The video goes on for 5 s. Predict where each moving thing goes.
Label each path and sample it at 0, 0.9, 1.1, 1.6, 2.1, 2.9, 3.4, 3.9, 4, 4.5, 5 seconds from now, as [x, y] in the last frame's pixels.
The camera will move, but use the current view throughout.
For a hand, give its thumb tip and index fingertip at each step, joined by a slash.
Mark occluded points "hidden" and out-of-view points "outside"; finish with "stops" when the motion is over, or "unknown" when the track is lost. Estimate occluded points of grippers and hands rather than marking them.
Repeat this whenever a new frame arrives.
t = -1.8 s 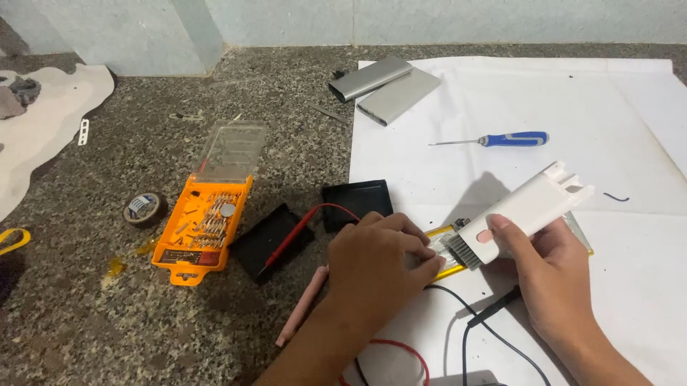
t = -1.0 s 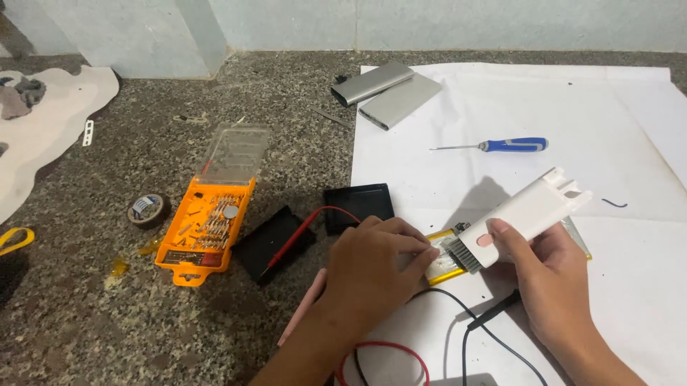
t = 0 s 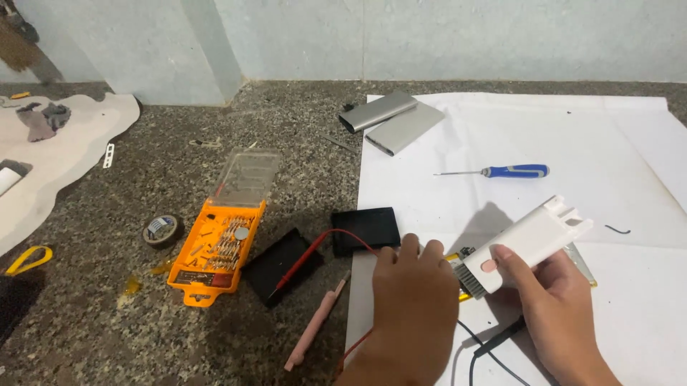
left hand: [435, 277]/[440, 281] [428, 283]/[435, 285] [434, 273]/[433, 277] [440, 288]/[442, 295] [432, 295]/[436, 291] [433, 290]/[438, 291] [433, 295]/[441, 300] [436, 296]/[437, 302] [436, 294]/[438, 303] [439, 303]/[441, 294] [440, 292]/[440, 299]

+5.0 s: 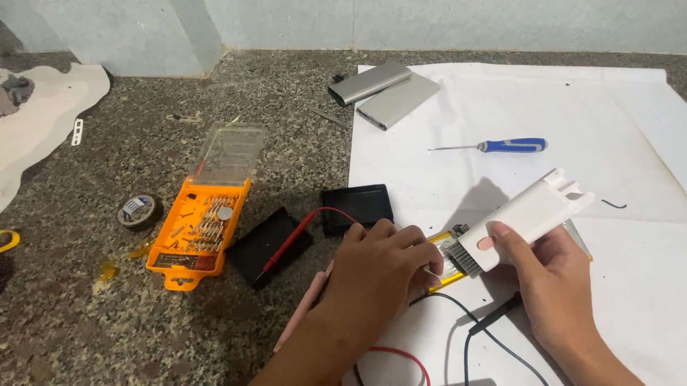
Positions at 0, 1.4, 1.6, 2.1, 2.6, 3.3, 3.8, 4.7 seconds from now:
left hand: [432, 268]/[432, 275] [433, 278]/[433, 272] [432, 274]/[430, 276] [432, 274]/[430, 277] [432, 280]/[428, 268] [436, 260]/[432, 263] [428, 261]/[427, 259] [427, 268]/[416, 268]

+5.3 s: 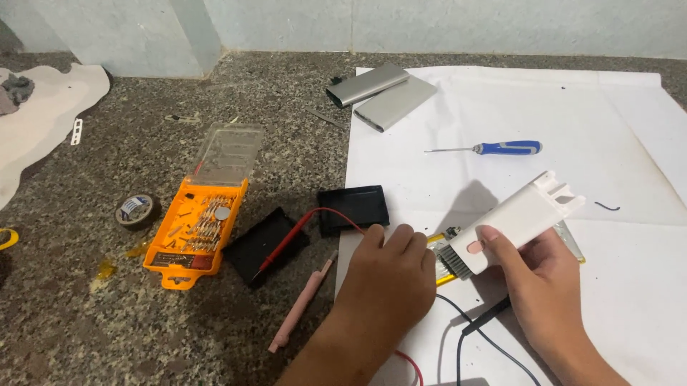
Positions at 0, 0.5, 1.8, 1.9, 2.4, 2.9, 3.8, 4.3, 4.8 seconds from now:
left hand: [417, 253]/[418, 273] [416, 268]/[420, 253] [417, 261]/[415, 274] [422, 262]/[412, 274] [422, 278]/[424, 277] [422, 258]/[419, 270] [422, 283]/[426, 283] [412, 272]/[420, 278] [413, 273]/[425, 272]

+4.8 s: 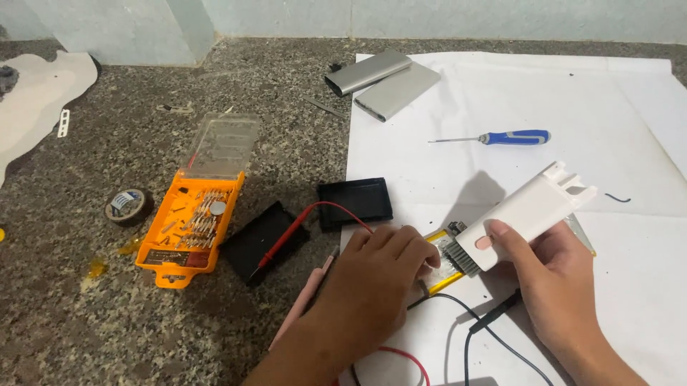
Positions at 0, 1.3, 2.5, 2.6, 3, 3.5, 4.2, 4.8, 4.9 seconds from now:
left hand: [417, 268]/[430, 267] [416, 241]/[395, 242] [410, 257]/[415, 265] [407, 254]/[410, 267] [401, 258]/[406, 273] [397, 261]/[403, 273] [441, 300]/[413, 254] [439, 293]/[420, 265] [438, 292]/[420, 267]

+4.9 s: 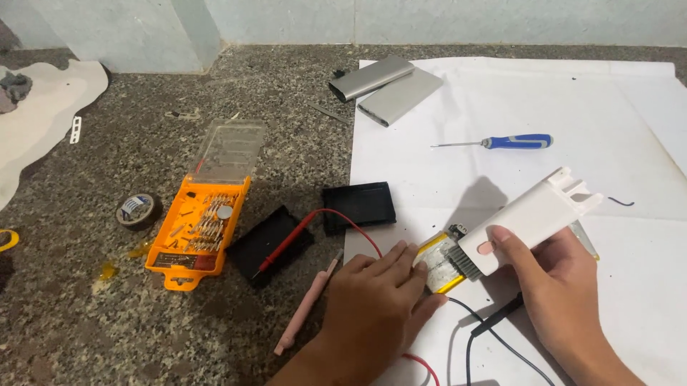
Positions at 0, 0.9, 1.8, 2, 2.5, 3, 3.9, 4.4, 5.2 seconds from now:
left hand: [443, 295]/[425, 270] [443, 295]/[424, 265] [440, 295]/[424, 261] [440, 292]/[426, 266] [441, 296]/[426, 273] [442, 295]/[425, 265] [442, 295]/[425, 264] [442, 294]/[426, 273] [439, 304]/[416, 250]
right hand: [497, 230]/[500, 235] [498, 228]/[503, 237] [499, 229]/[499, 237] [499, 229]/[503, 238] [500, 230]/[502, 237] [500, 230]/[506, 236] [500, 230]/[502, 237] [500, 230]/[504, 235] [480, 243]/[495, 233]

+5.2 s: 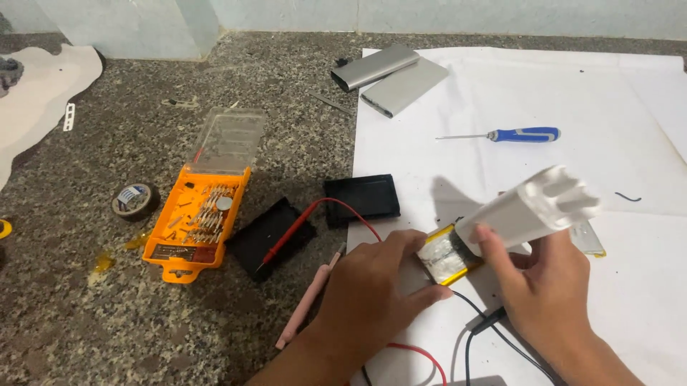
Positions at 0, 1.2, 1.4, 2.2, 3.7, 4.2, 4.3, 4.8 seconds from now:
white cleaning brush with pink button: [521, 214] [540, 214] [539, 212] [541, 212] [646, 211] [651, 230] stops
yellow-edged battery with circuit board: [449, 254] [452, 256] [453, 256] [453, 255] [452, 252] [441, 250] [436, 252] [432, 253]
left hand: [444, 295]/[421, 241] [419, 245]/[424, 236] [422, 263]/[415, 262] [416, 251]/[418, 255] [446, 289]/[417, 258] [445, 284]/[409, 253] [439, 283]/[409, 254] [439, 283]/[406, 253]
right hand: [485, 234]/[500, 225] [505, 217]/[519, 217] [506, 218]/[518, 216] [509, 216]/[517, 217] [646, 194]/[657, 192] [443, 262]/[438, 248] [436, 253]/[431, 254] [429, 259]/[423, 255]

